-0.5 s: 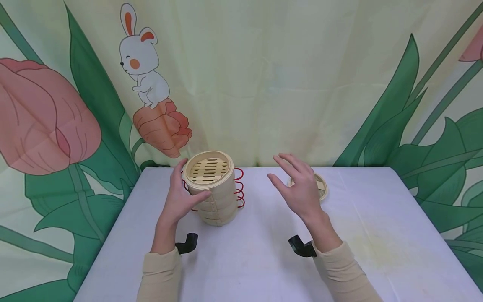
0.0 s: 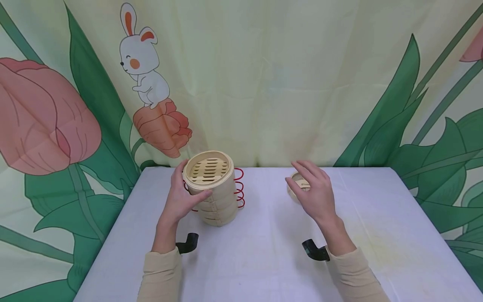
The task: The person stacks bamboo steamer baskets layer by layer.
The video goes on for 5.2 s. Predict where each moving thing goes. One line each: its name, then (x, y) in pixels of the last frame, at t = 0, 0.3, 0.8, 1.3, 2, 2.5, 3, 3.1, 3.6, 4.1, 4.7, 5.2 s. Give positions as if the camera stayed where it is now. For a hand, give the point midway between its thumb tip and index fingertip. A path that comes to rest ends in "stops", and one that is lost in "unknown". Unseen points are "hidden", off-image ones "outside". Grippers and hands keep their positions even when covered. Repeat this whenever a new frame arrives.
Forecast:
round woven bamboo steamer lid: (307, 186) (307, 186) (307, 186) (307, 186) (306, 186) (307, 187) (307, 187) (307, 186) (307, 184) (306, 181) (303, 175) (298, 170)
right hand: (294, 171) (301, 175) (308, 180) (311, 182) (312, 185) (312, 185) (312, 185) (312, 185) (313, 183) (312, 179) (310, 172) (306, 167)

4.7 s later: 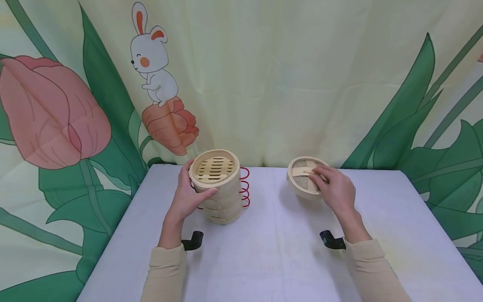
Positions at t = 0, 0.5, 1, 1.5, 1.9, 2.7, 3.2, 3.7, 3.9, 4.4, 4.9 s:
round woven bamboo steamer lid: (309, 175) (305, 171) (297, 164) (283, 160) (266, 154) (240, 152) (219, 156) (209, 162) stops
right hand: (316, 173) (313, 168) (304, 161) (289, 157) (271, 151) (244, 148) (224, 152) (212, 156) stops

